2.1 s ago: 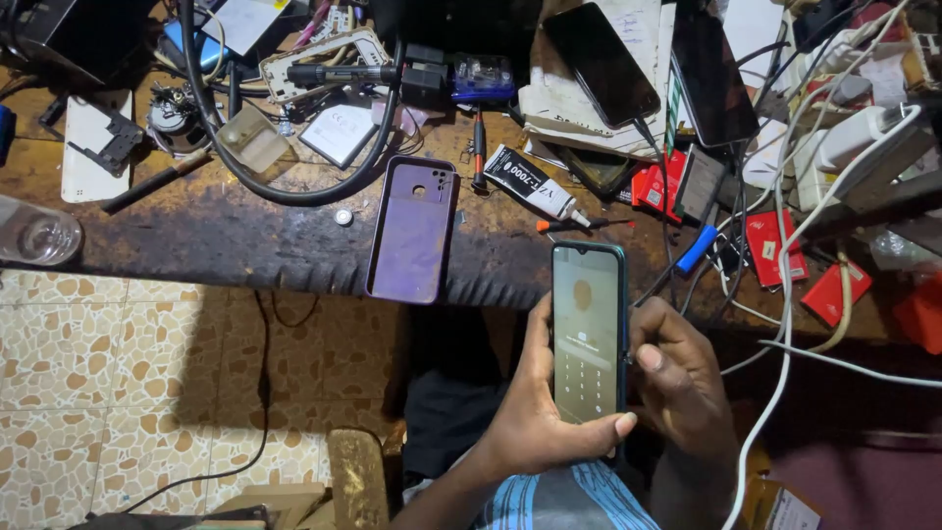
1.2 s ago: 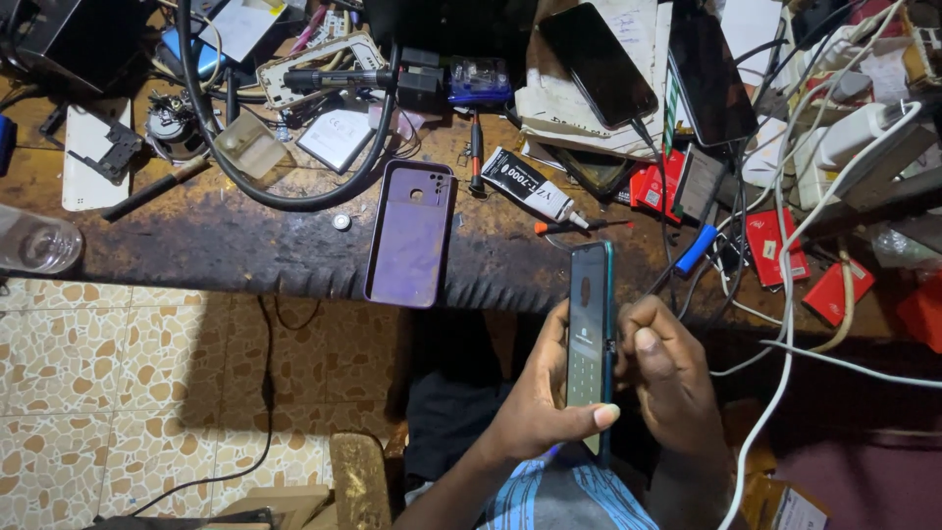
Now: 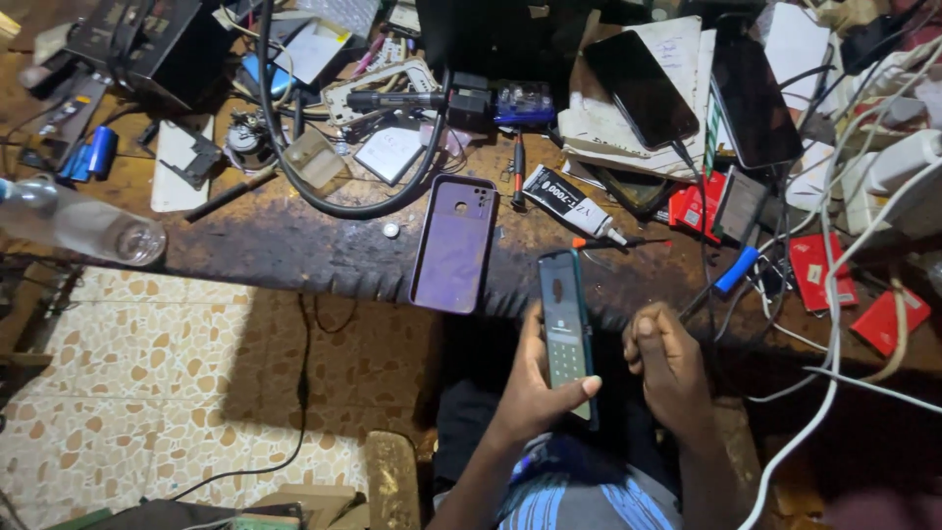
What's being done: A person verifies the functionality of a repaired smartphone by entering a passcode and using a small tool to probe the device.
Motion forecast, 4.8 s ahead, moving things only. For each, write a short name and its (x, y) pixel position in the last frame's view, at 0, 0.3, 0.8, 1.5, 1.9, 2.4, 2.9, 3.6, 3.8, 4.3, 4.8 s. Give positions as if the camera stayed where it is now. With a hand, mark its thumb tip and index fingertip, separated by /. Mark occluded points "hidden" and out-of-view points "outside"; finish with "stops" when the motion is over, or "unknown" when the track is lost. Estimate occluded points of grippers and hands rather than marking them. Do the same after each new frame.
teal smartphone with lit screen: (567, 336) (572, 342) (497, 350) (474, 314) (458, 314) (427, 218) (453, 217) (447, 215) (435, 223) stops
purple phone case: (453, 246) (453, 246) (453, 246) (442, 228) (465, 220) (465, 220) (465, 220) (465, 220) hidden hidden hidden
small metal blade: hidden hidden hidden hidden hidden hidden hidden (604, 255) (602, 257) (600, 260) (569, 269)
left hand: (596, 378)/(558, 297) (600, 387)/(567, 303) (520, 404)/(493, 312) (500, 357)/(462, 284) (491, 374)/(446, 295) (461, 273)/(396, 191) (470, 274)/(427, 192) (471, 261)/(436, 195) (545, 309)/(556, 294) (538, 311)/(537, 319) (529, 299)/(517, 298)
right hand: (645, 318)/(636, 349) (617, 311)/(617, 318) (505, 244)/(498, 220) (501, 245)/(502, 230) (506, 234)/(504, 229) (489, 235)/(495, 216) (578, 259)/(579, 260) (622, 287)/(611, 289) (602, 313)/(605, 313) (637, 267)/(644, 241) (583, 278)/(588, 272)

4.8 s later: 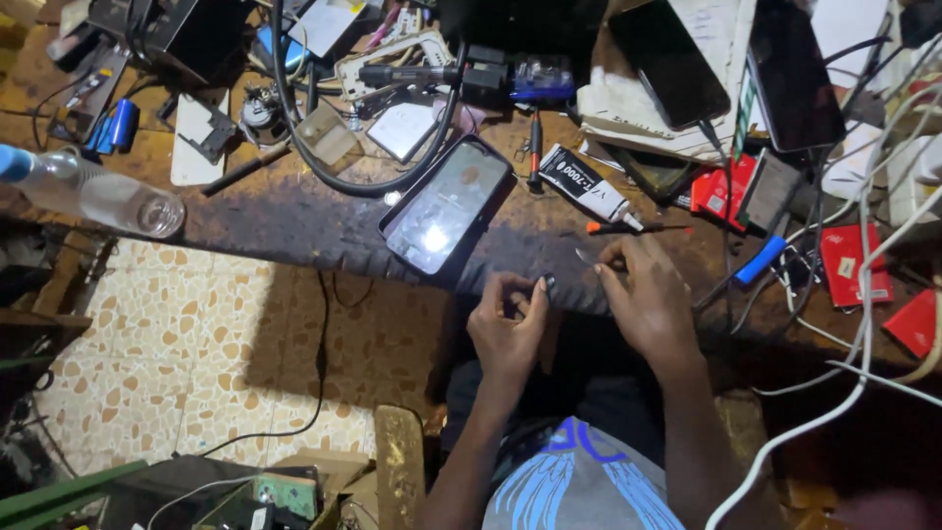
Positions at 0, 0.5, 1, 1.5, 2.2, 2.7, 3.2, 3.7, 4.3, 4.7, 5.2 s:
small metal blade: (584, 258) (579, 276) (578, 280) (579, 279) (554, 278) (568, 269) (583, 260) (588, 262) stops
tiny dark phone button piece: (549, 281) (539, 275) (539, 279) (538, 278) (545, 276) (544, 274) (549, 282) (555, 287) (557, 250) (580, 260) hidden
left hand: (541, 286)/(529, 285) (536, 282)/(532, 278) (541, 284)/(539, 286) (538, 285)/(532, 282) (540, 303)/(543, 275) (536, 298)/(545, 273) (553, 296)/(544, 274) (552, 298)/(553, 293) (551, 258)/(556, 257) (573, 261)/(574, 260) (588, 234)/(569, 233)
right hand: (599, 267)/(604, 261) (594, 287)/(603, 276) (587, 294)/(598, 287) (591, 294)/(600, 284) (562, 288)/(563, 278) (561, 293)/(561, 293) (595, 248)/(595, 243) (560, 288)/(559, 281) (605, 257)/(600, 256) (590, 259)/(587, 248) (627, 267)/(621, 263)

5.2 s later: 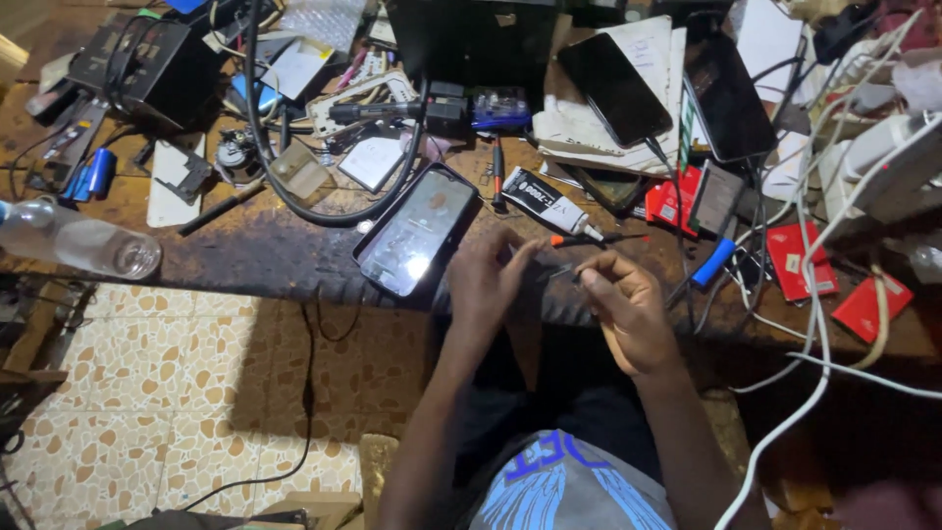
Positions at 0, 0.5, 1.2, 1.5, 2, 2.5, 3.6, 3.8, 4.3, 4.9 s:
tiny dark phone button piece: hidden hidden hidden (561, 304) (535, 292) (512, 282) (532, 298) (528, 302) hidden hidden
left hand: (544, 246)/(526, 246) (536, 216)/(516, 210) (517, 234)/(509, 217) (551, 305)/(564, 305) (504, 303)/(509, 304) (513, 292)/(502, 297) (529, 310)/(526, 302) (531, 311)/(528, 303) (527, 275)/(524, 267) (533, 245)/(537, 226)
right hand: (582, 275)/(577, 271) (600, 279)/(591, 274) (607, 279)/(601, 275) (569, 298)/(562, 292) (557, 281)/(559, 259) (555, 283)/(561, 276) (551, 283)/(537, 272) (529, 299)/(524, 295) (574, 273)/(575, 266) (589, 279)/(588, 273)

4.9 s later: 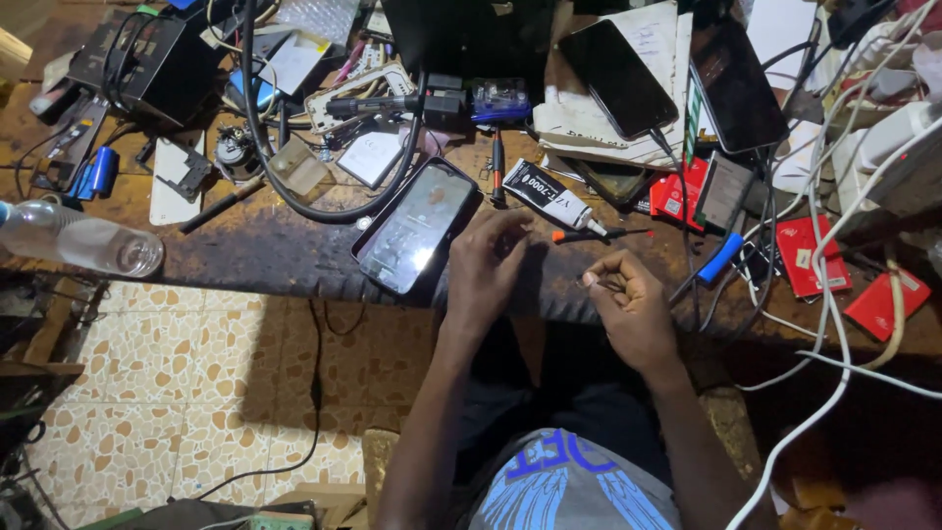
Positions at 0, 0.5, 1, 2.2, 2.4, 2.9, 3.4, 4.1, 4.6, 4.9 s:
left hand: (533, 243)/(537, 224) (538, 241)/(539, 233) (535, 214)/(524, 209) (538, 219)/(526, 219) (539, 225)/(525, 229) (545, 273)/(529, 244) (550, 312)/(546, 283) (543, 309)/(543, 300) (545, 300)/(545, 301) (550, 293)/(545, 296)
right hand: (592, 277)/(590, 271) (589, 283)/(588, 276) (591, 281)/(591, 273) (585, 281)/(586, 277) (587, 280)/(585, 278) (587, 284)/(586, 279) (564, 286)/(564, 267) (557, 297)/(548, 293) (562, 295)/(558, 287) (594, 298)/(595, 290)

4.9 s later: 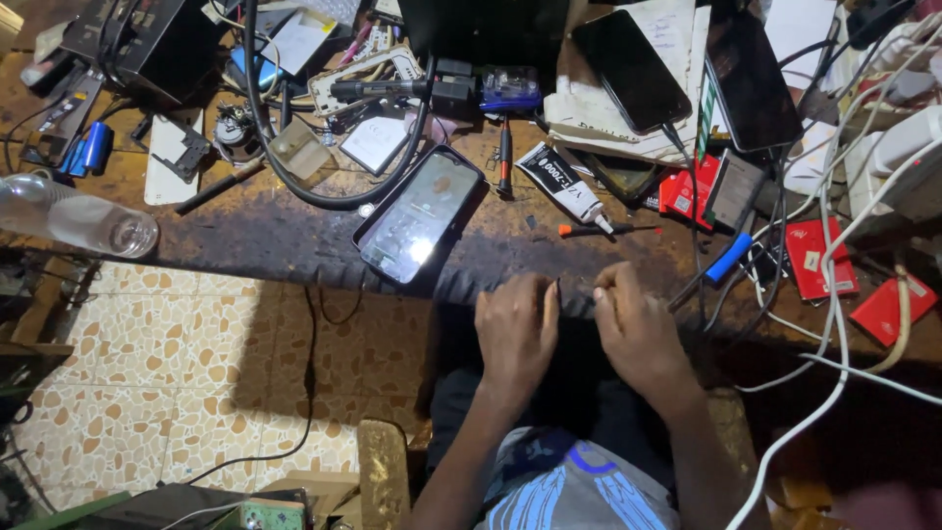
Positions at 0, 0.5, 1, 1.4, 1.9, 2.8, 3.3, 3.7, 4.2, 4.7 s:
left hand: (556, 288)/(550, 291) (552, 289)/(551, 284) (555, 294)/(543, 280) (558, 295)/(546, 279) (558, 303)/(545, 280) (538, 315)/(545, 285) (538, 307)/(544, 284) (539, 306)/(541, 285) (535, 307)/(541, 288) (523, 305)/(540, 287)
right hand: (600, 294)/(602, 286) (573, 286)/(570, 281) (568, 283)/(566, 282) (568, 282)/(566, 282) (561, 283)/(562, 284) (565, 286)/(564, 271) (557, 280)/(552, 272) (565, 285)/(554, 269) (570, 290)/(556, 277) (559, 282)/(551, 270)

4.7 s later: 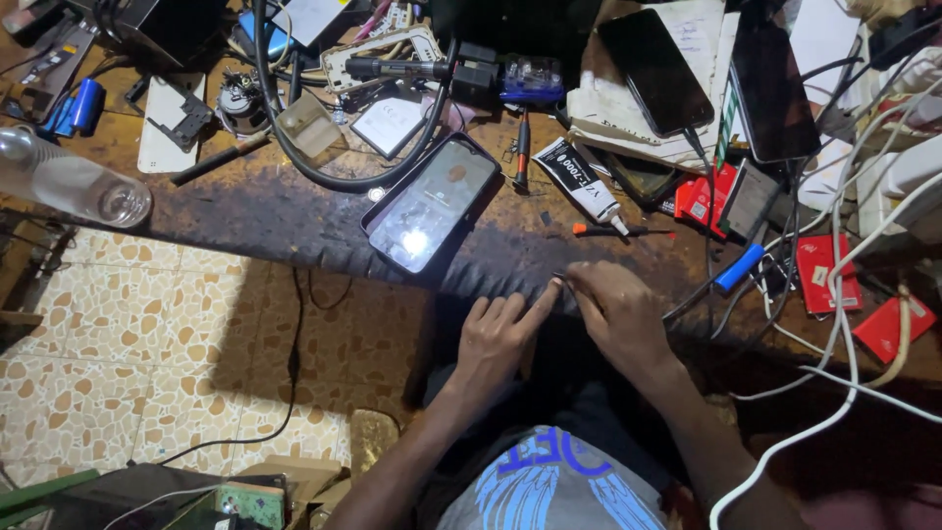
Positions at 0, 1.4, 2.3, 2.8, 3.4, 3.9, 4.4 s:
teal smartphone with lit screen: (433, 205) (433, 205) (433, 205) (433, 205) (434, 204) (498, 247) (566, 301)
left hand: (537, 303)/(555, 285) (537, 311)/(556, 288) (550, 305)/(543, 269) (514, 285)/(496, 252) (458, 242)/(413, 165) (516, 306)/(466, 204) (567, 368)/(531, 252)
right hand: (573, 282)/(565, 269) (559, 277)/(561, 265) (583, 264)/(577, 253) (605, 282)/(603, 281) (601, 294)/(597, 292) (576, 320)/(581, 318) (607, 391)/(601, 382)

